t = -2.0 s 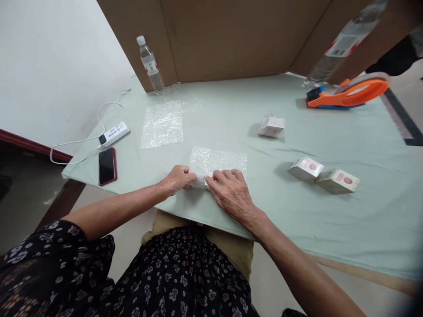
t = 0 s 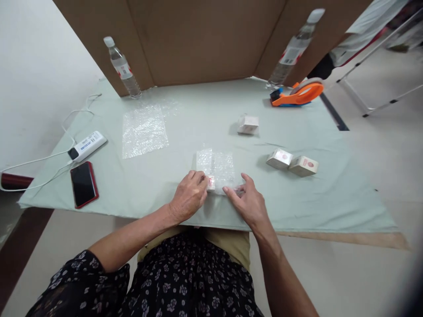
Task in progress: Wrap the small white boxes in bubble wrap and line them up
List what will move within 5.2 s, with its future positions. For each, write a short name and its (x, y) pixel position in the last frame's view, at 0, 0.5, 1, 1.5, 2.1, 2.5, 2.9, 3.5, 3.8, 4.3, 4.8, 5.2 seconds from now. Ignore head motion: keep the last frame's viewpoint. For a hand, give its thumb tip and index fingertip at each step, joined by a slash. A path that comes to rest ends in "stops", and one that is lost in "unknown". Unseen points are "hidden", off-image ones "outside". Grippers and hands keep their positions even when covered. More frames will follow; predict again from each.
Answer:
clear bubble wrap sheet: (217, 169) (212, 166) (208, 164) (206, 166) (206, 165) (206, 163) (208, 166) (208, 165) (208, 164) (209, 165) (209, 170) (211, 177)
left hand: (203, 186)/(209, 182) (203, 186)/(208, 182) (205, 185)/(208, 183) (204, 184)/(209, 184) (210, 180)/(205, 181) stops
right hand: (225, 186)/(241, 175) (218, 180)/(230, 166) (214, 176)/(220, 165) (214, 185)/(210, 174) (215, 184)/(206, 179) (214, 184)/(205, 175) (221, 164)/(211, 160) (211, 167)/(210, 174) (216, 160)/(212, 155) (208, 159)/(214, 155) (207, 159)/(210, 160) (210, 167)/(210, 169)

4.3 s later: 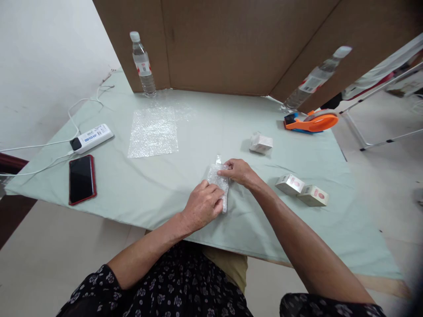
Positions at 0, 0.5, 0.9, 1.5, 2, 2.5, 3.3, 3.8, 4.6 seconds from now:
clear bubble wrap sheet: (218, 180) (219, 185) (220, 194) (215, 197) (210, 205) (210, 199) (211, 207) (212, 215) (206, 211)
small white box with red logo: hidden hidden hidden (215, 198) (210, 206) (210, 199) (211, 208) (211, 216) (206, 212)
left hand: (220, 198)/(223, 199) (218, 197)/(222, 198) (217, 197)/(221, 196) (215, 198)/(215, 188) (209, 213)/(215, 197) (209, 204)/(213, 192) (213, 210)/(210, 198) (212, 223)/(212, 204) (207, 213)/(206, 201)
right hand: (217, 172)/(224, 170) (219, 175)/(221, 176) (221, 183)/(221, 185) (221, 197)/(215, 197) (218, 203)/(210, 200) (215, 212)/(210, 193) (217, 205)/(213, 196) (217, 193)/(217, 194) (215, 192)/(213, 197)

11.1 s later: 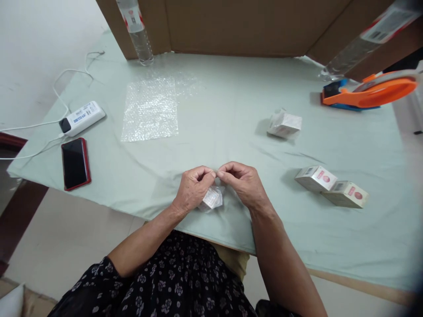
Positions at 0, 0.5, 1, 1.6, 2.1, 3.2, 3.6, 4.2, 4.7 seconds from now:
clear bubble wrap sheet: (212, 197) (211, 193) (207, 190) (207, 187) (205, 189) (209, 188) (209, 190) (207, 189) (210, 193)
small white box with red logo: (211, 198) (211, 194) (207, 191) (207, 189) (206, 191) (209, 190) (210, 192) (207, 190) (210, 195)
left hand: (214, 173)/(214, 180) (207, 160)/(212, 168) (206, 173)/(211, 168) (206, 193)/(205, 162) (207, 191)/(205, 163) (207, 190)/(207, 167) (209, 190)/(208, 167) (207, 190)/(207, 168) (206, 194)/(210, 173)
right hand: (217, 172)/(219, 176) (217, 175)/(216, 179) (216, 176)/(213, 178) (215, 172)/(214, 175) (210, 180)/(209, 184) (218, 176)/(209, 176) (212, 184)/(206, 182) (211, 179)/(209, 185) (223, 184)/(214, 183)

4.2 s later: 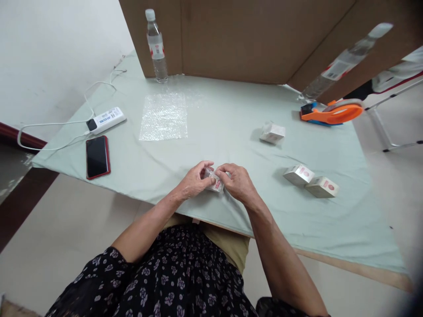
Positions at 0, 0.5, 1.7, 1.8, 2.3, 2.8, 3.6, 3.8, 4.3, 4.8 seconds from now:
clear bubble wrap sheet: (215, 180) (218, 182) (228, 187) (228, 187) (228, 187) (228, 187) (243, 135) (251, 129) (256, 131) (256, 131)
small white box with red logo: (215, 181) (218, 183) (228, 188) (228, 189) (228, 189) (228, 188) (243, 134) (252, 128) (257, 131) (257, 130)
left hand: (215, 180)/(214, 164) (215, 183)/(217, 167) (226, 188)/(232, 167) (226, 188)/(231, 167) (225, 188)/(230, 169) (226, 189)/(231, 168) (245, 131)/(239, 121) (253, 125)/(246, 115) (261, 126)/(254, 113) (258, 127)/(248, 117)
right hand: (218, 172)/(216, 177) (229, 172)/(222, 172) (235, 177)/(232, 182) (234, 174)/(232, 180) (234, 173)/(230, 178) (233, 182)/(229, 183) (254, 174)/(249, 177) stops

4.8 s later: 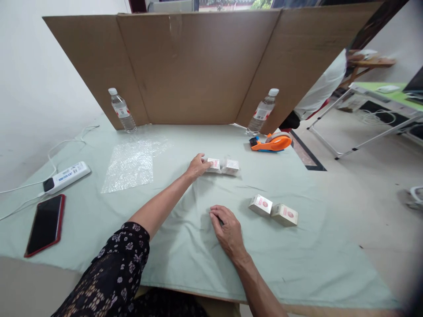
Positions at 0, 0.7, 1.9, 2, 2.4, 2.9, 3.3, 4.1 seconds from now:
clear bubble wrap sheet: (129, 166) (129, 166) (127, 163) (126, 163) (163, 197) (178, 208) stops
small white box with red logo: (261, 206) (261, 206) (261, 206) (261, 206) (261, 206) (259, 204) (208, 210) (181, 211)
left hand: (212, 162)/(204, 154) (214, 164)/(207, 154) (116, 195)/(121, 185) (118, 195)/(122, 184) (144, 230)/(156, 228) (151, 242)/(166, 240) (150, 244)/(162, 241) (154, 245)/(159, 245)
right hand: (213, 213)/(209, 214) (223, 189)/(219, 180) (149, 177)/(149, 180) (149, 176)/(149, 180) (191, 222)/(189, 228) (255, 203)/(264, 191) (210, 215)/(211, 200) (185, 218)/(183, 205)

